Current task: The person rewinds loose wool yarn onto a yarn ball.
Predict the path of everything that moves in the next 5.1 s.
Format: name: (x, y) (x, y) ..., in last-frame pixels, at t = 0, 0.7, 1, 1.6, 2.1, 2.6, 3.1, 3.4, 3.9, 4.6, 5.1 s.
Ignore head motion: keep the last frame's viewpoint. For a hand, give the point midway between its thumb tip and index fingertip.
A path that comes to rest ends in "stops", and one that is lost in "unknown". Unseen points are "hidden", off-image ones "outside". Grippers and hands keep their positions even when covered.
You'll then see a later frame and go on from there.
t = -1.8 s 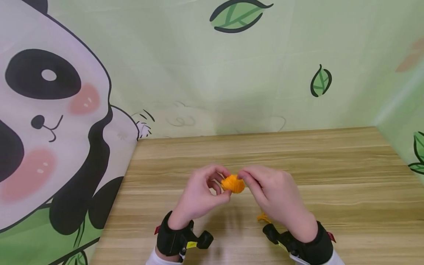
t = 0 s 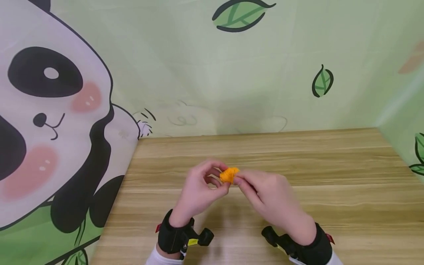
orange yarn ball: (230, 175) (237, 188) (233, 181) (221, 164) (232, 182) (231, 187) (219, 165) (220, 165) (236, 187) (229, 179) (223, 166)
left hand: (225, 174) (229, 184) (225, 177) (215, 165) (225, 179) (223, 183) (212, 164) (215, 165) (229, 185) (220, 176) (216, 166)
right hand: (231, 179) (234, 171) (232, 178) (227, 190) (236, 172) (231, 173) (224, 194) (224, 193) (236, 173) (231, 181) (226, 194)

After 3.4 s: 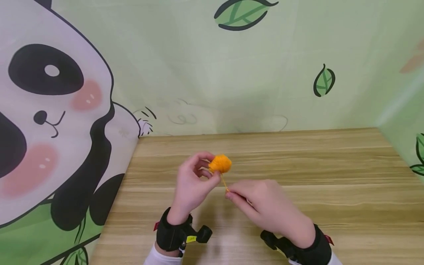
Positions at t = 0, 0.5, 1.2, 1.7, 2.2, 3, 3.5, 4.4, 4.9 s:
orange yarn ball: (221, 164) (237, 186) (230, 178) (223, 165) (234, 183) (236, 189) (227, 174) (228, 175) (233, 189)
left hand: (216, 164) (230, 184) (221, 175) (217, 165) (228, 180) (226, 185) (218, 171) (222, 174) (224, 183)
right hand: (225, 192) (237, 173) (232, 181) (227, 193) (234, 177) (232, 174) (228, 188) (229, 181) (232, 173)

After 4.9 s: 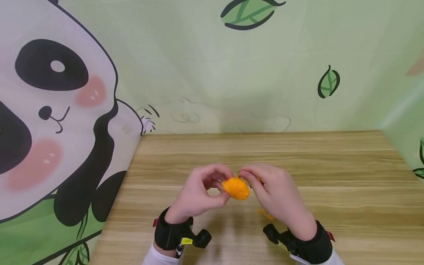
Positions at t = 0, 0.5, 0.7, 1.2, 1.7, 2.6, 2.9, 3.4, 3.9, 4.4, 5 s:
orange yarn ball: (237, 188) (218, 165) (206, 153) (211, 155) (212, 153) (232, 175) (228, 163) (236, 178) (240, 181) (224, 161) (235, 174)
left hand: (227, 183) (213, 162) (202, 153) (206, 156) (210, 149) (228, 170) (223, 160) (232, 172) (234, 174) (219, 158) (232, 171)
right hand: (236, 172) (231, 185) (231, 196) (236, 203) (237, 213) (235, 177) (228, 190) (241, 174) (238, 171) (229, 194) (241, 177)

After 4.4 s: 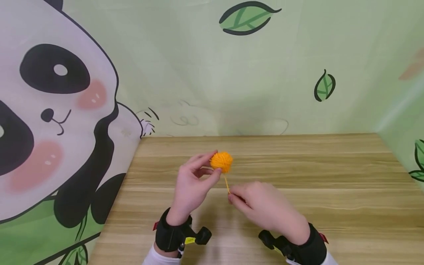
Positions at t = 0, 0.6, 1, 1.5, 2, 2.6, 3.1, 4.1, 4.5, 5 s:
orange yarn ball: (222, 163) (234, 176) (244, 190) (225, 162) (230, 168) (245, 193) (223, 163) (235, 183) (240, 188) (219, 157)
left hand: (217, 159) (230, 172) (237, 182) (220, 160) (225, 166) (238, 184) (218, 160) (231, 177) (233, 179) (216, 155)
right hand: (227, 195) (238, 178) (242, 168) (230, 199) (236, 187) (244, 166) (229, 183) (243, 171) (239, 171) (226, 192)

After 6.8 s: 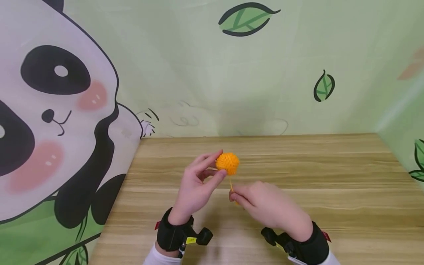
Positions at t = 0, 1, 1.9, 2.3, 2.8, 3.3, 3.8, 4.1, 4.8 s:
orange yarn ball: (228, 163) (234, 186) (214, 156) (222, 167) (237, 192) (231, 184) (210, 154) (223, 166) (228, 176)
left hand: (222, 160) (230, 180) (213, 155) (221, 164) (232, 178) (226, 176) (208, 154) (219, 165) (221, 173)
right hand: (229, 194) (243, 167) (227, 190) (232, 183) (242, 165) (236, 169) (222, 197) (230, 182) (231, 178)

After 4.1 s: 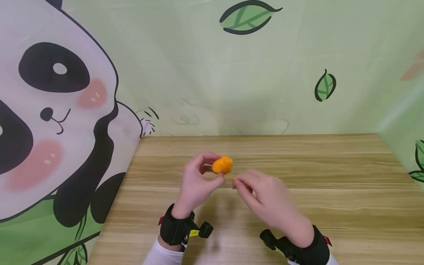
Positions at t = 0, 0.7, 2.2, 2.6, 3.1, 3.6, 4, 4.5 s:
orange yarn ball: (223, 166) (228, 175) (216, 162) (217, 161) (231, 189) (214, 163) (214, 159) (235, 192)
left hand: (219, 165) (221, 173) (211, 162) (214, 163) (223, 187) (210, 164) (212, 162) (225, 187)
right hand: (230, 182) (231, 178) (227, 186) (227, 193) (237, 172) (224, 188) (224, 195) (240, 170)

